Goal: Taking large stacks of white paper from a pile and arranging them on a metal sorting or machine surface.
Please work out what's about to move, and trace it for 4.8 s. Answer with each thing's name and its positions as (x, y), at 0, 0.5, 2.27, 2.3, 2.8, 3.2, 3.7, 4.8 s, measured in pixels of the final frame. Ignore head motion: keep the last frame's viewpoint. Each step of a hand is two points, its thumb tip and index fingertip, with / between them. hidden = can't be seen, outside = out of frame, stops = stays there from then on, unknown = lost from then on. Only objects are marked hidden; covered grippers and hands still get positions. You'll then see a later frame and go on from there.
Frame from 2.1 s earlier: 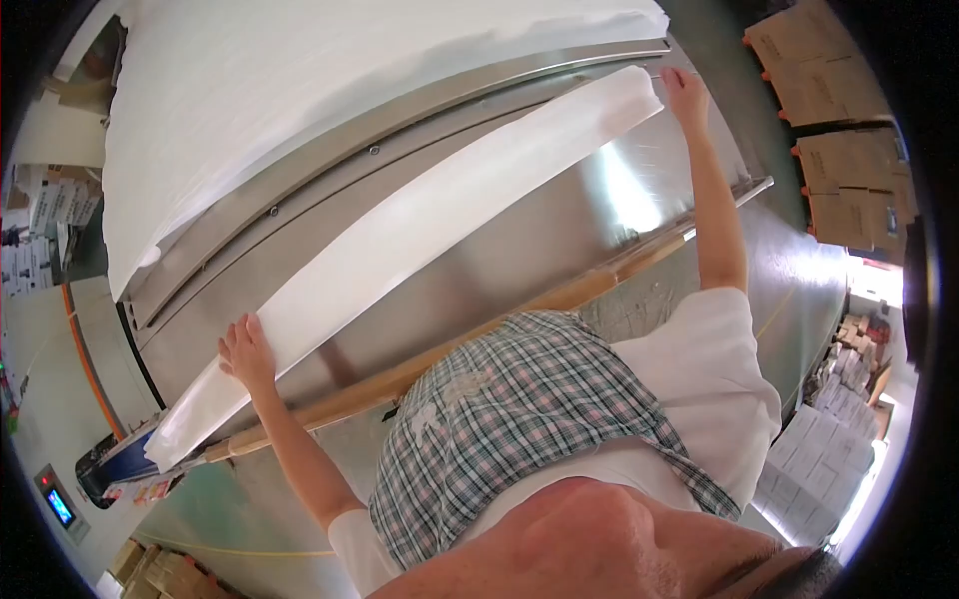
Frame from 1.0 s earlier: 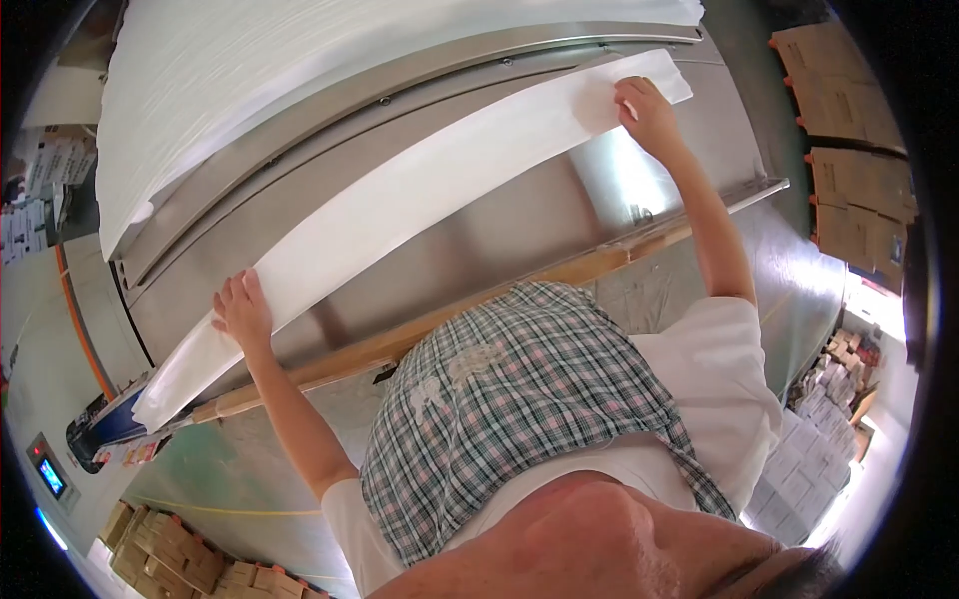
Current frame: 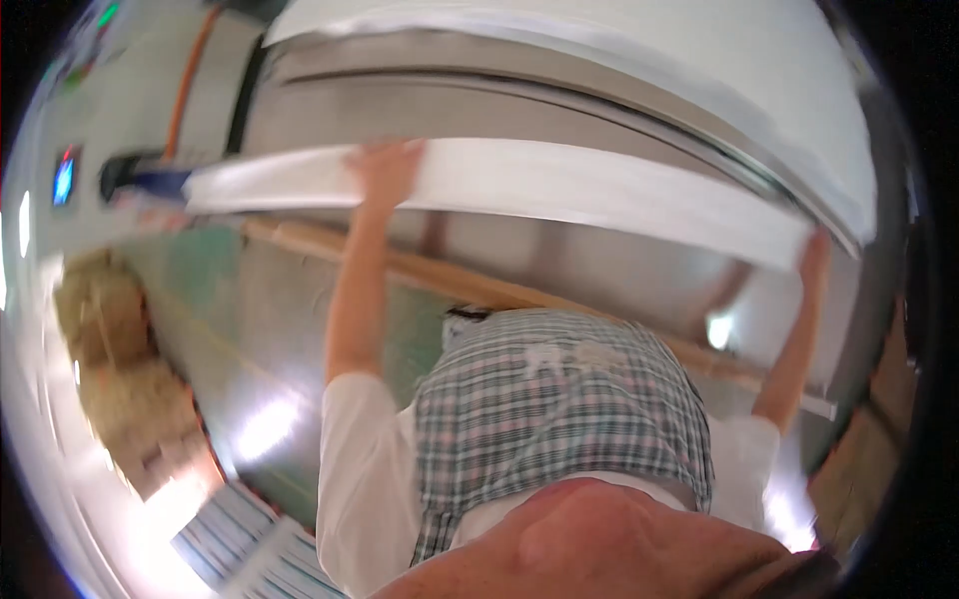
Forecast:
long white paper stack: (517, 177) (482, 192) (420, 191) (418, 192) (407, 169) (428, 143) (334, 83) (334, 83)
left hand: (417, 151)/(404, 145) (386, 173)/(368, 155) (368, 207)/(360, 199) (367, 207)/(360, 199) (375, 202)/(366, 197) (379, 212)/(364, 204) (386, 406)/(383, 396) (291, 417)/(300, 412)
right hand: (813, 241)/(819, 229) (781, 248)/(777, 232) (693, 182)/(687, 183) (693, 181)/(687, 182) (699, 178)/(694, 179) (742, 172)/(736, 163) (364, 395)/(362, 394) (293, 418)/(293, 419)

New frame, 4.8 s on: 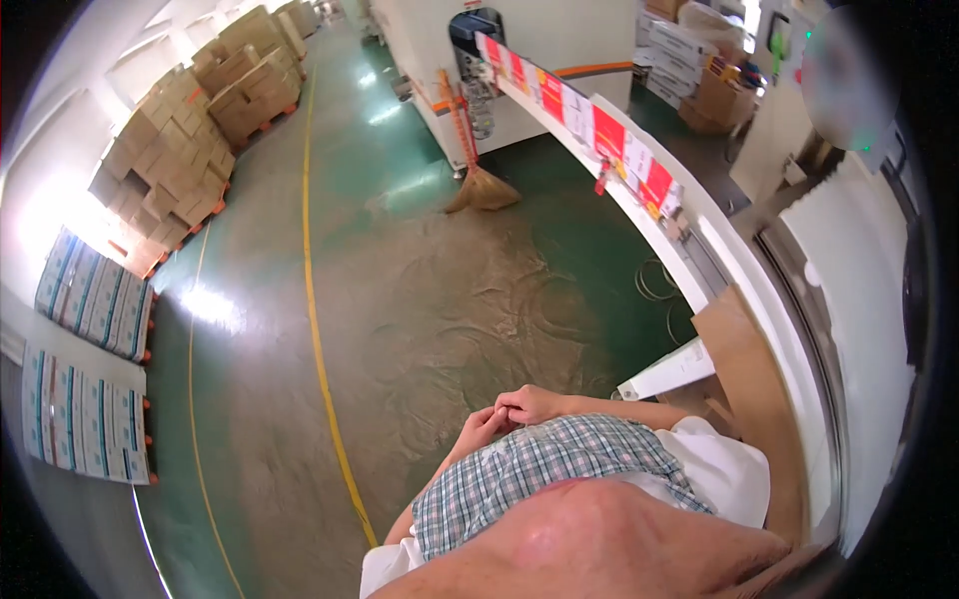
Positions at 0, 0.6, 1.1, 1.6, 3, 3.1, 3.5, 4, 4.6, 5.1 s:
long metal guide plate: (824, 322) (824, 322) (824, 322) (824, 322) (824, 322) (824, 322) (824, 322) (824, 322) (824, 322) (787, 375)
left hand: (503, 410)/(514, 417) (472, 355)/(481, 367) (369, 322)/(381, 336) (427, 349)/(432, 368) (795, 393)/(791, 388) (783, 406)/(780, 401) (782, 414)/(777, 411) (781, 415)/(778, 411) (800, 283)/(795, 283) (774, 207)/(771, 210)
right hand: (509, 415)/(500, 413) (478, 364)/(476, 357) (377, 329)/(379, 327) (433, 359)/(433, 358) (809, 532)/(808, 535) (808, 533)/(807, 536) (803, 527)/(801, 532) (793, 518)/(793, 525) (803, 516)/(797, 524) (829, 457)/(818, 466)

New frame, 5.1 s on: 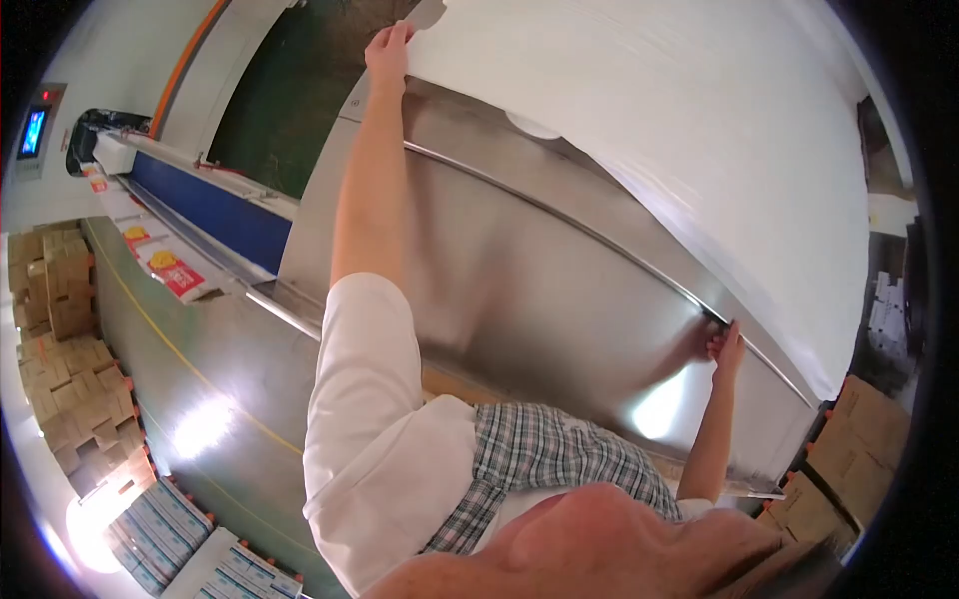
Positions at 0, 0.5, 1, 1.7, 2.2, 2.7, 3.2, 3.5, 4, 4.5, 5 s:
long white paper stack: (644, 157) (646, 170) (648, 186) (658, 193) (734, 253) (694, 233) (702, 234) (744, 199) (685, 387) (668, 392) (667, 353)
long metal guide plate: (614, 210) (604, 214) (595, 223) (638, 170) stops
left hand: (402, 24)/(409, 26) (402, 38)/(413, 41) (537, 97)/(509, 74) (534, 157)/(554, 101) (511, 141)/(536, 76) (477, 126)/(496, 75) (484, 114)/(508, 76) (467, 70)/(492, 25) (364, 254)/(383, 216) (336, 266)/(355, 221) (449, 216)/(464, 194)
right hand: (737, 321)/(722, 331) (737, 324)/(723, 335) (729, 329)/(717, 338) (648, 146)/(647, 147) (779, 283)/(784, 273) (805, 375)/(818, 337) (816, 362)/(830, 349) (842, 382)/(856, 372) (794, 441)/(806, 427) (778, 452)/(783, 426) (796, 399)/(796, 390)

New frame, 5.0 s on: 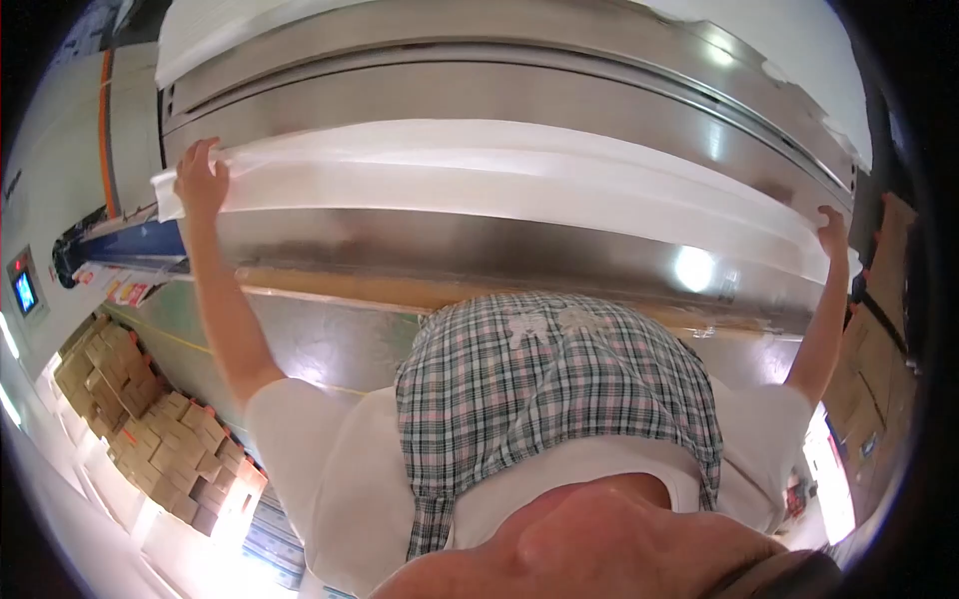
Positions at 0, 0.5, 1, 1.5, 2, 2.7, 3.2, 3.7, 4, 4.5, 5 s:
long white paper stack: (517, 172) (418, 165) (303, 157) (276, 176) (383, 176) (508, 148) (542, 144) (510, 143) (459, 180) (348, 216) (292, 223)
left hand: (215, 167)/(218, 145) (347, 204)/(332, 181) (250, 177)/(232, 156) (177, 156)/(176, 155) (225, 177)/(228, 170) (233, 168)/(229, 166) (231, 169)/(227, 171) (234, 170)/(229, 173) (222, 176)/(213, 173) (506, 253)/(502, 197) (355, 203)/(337, 160)
right hand: (819, 218)/(816, 205) (413, 161)/(405, 115) (344, 166)/(328, 166) (314, 177)/(297, 178) (469, 189)/(456, 168) (811, 203)/(816, 192) (798, 195)/(821, 184) (792, 156)/(797, 152) (741, 178)/(744, 170) (617, 220)/(615, 190) (460, 216)/(440, 170)

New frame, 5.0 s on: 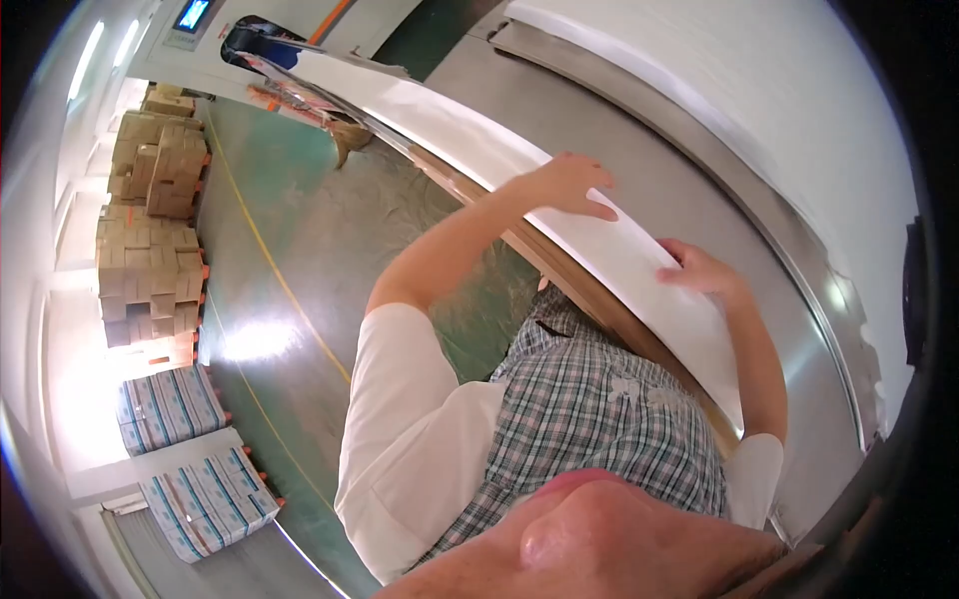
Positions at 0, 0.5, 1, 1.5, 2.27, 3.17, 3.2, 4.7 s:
long white paper stack: (547, 195) (522, 216) (550, 242) (594, 226) (591, 240) (585, 224) (584, 224) (473, 176)
left hand: (607, 222)/(609, 188) (583, 241)/(597, 233) (577, 226)/(588, 226) (664, 333)/(686, 328) (731, 332)/(739, 329) (676, 377)/(710, 376) (670, 367)/(706, 365) (519, 24)/(511, 32)
right hand: (665, 281)/(658, 249) (704, 327)/(699, 339) (784, 408)/(770, 412) (755, 404)/(746, 411) (743, 399)/(750, 397) (744, 386)/(756, 376) (733, 377)/(750, 368) (744, 256)/(737, 261)

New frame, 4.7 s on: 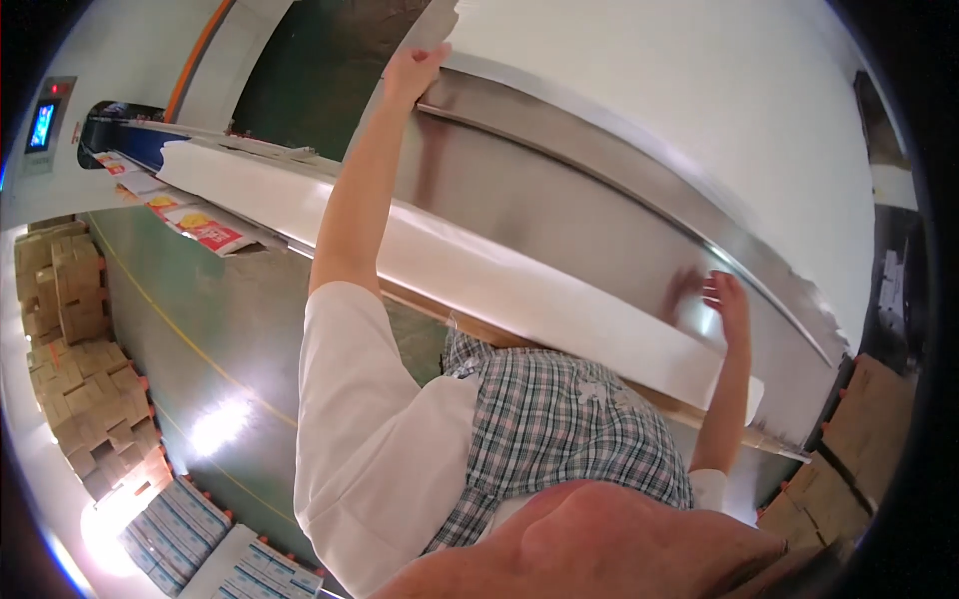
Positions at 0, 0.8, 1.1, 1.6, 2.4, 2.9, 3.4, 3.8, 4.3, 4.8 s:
long white paper stack: hidden hidden hidden (633, 103) (633, 121) (632, 121) (633, 128) (650, 136) (670, 147) (742, 192)
long metal guide plate: (652, 187) (642, 179) (634, 172) (621, 179) (613, 183) (611, 183) (604, 189) (597, 201) stops
left hand: (446, 50)/(431, 60) (464, 20)/(464, 24) (466, 11)/(468, 13) (464, 25)/(465, 27) outside/(461, 22) (461, 16)/(456, 25) (596, 97)/(566, 70) (582, 132)/(600, 83) (578, 123)/(600, 70) (517, 107)/(527, 40)
right hand: (723, 276)/(712, 275) (720, 235)/(697, 250) (723, 232)/(699, 251) (717, 237)/(692, 257) (708, 237)/(684, 255) (706, 238)/(684, 255) (697, 246)/(678, 255) (683, 217)/(676, 226) (695, 129)/(697, 136) (798, 285)/(806, 248)

